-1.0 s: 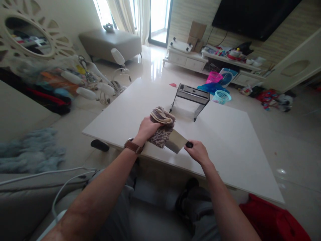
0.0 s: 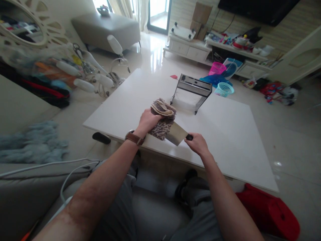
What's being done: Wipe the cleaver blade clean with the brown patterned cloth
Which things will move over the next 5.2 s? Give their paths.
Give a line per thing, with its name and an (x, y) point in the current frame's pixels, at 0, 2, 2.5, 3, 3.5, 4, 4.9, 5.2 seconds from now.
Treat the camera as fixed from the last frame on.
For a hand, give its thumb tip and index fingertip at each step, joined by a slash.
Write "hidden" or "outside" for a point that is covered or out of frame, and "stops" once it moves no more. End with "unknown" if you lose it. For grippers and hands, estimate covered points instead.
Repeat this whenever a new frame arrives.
brown patterned cloth: (162, 118) (163, 118) (158, 109) (160, 109) (163, 108) (166, 110) (165, 110) (169, 113)
steel cleaver with black handle: (176, 133) (177, 133) (177, 124) (175, 125) (180, 116) (179, 125) (181, 123) (179, 119)
left hand: (166, 116)/(162, 109) (168, 116)/(164, 109) (161, 107)/(158, 102) (160, 106)/(157, 101) (165, 106)/(162, 102) (167, 108)/(164, 103) (167, 107)/(164, 103) (173, 111)/(168, 107)
right hand: (185, 139)/(185, 140) (186, 139)/(185, 140) (184, 136)/(186, 139) (176, 135)/(178, 139) (178, 133)/(182, 137) (176, 135)/(179, 137) stops

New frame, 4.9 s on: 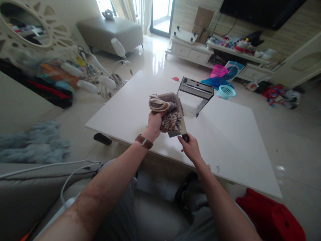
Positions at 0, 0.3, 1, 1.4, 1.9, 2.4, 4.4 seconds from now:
brown patterned cloth: (167, 112) (171, 115) (178, 123) (166, 113) (180, 127) (173, 120) (159, 104)
steel cleaver with black handle: (182, 125) (181, 121) (181, 105) (185, 114) (185, 106) (190, 111) (191, 107)
left hand: (169, 109)/(166, 105) (174, 114)/(169, 109) (184, 123)/(177, 116) (172, 112)/(165, 107) (187, 126)/(180, 119) (179, 119)/(173, 113) (159, 98)/(163, 98)
right hand: (178, 136)/(180, 140) (177, 136)/(180, 139) (181, 138)/(182, 136) (182, 133)/(185, 137) (182, 135)/(182, 134) (185, 132)/(187, 136) (194, 130)/(190, 133)

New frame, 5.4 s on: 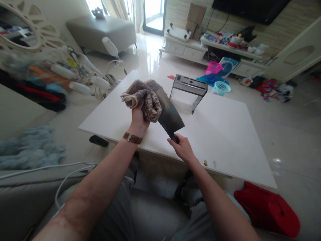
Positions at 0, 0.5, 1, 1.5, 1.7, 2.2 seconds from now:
brown patterned cloth: (144, 100) (161, 108) (144, 99) (150, 103) (149, 103) (146, 102)
steel cleaver with black handle: (169, 114) (177, 123) (167, 120) (170, 121) (170, 121) (168, 122)
left hand: (146, 94)/(150, 94) (162, 106)/(159, 103) (146, 96)/(147, 95) (152, 102)/(149, 98) (151, 102)/(148, 98) (149, 101)/(144, 97)

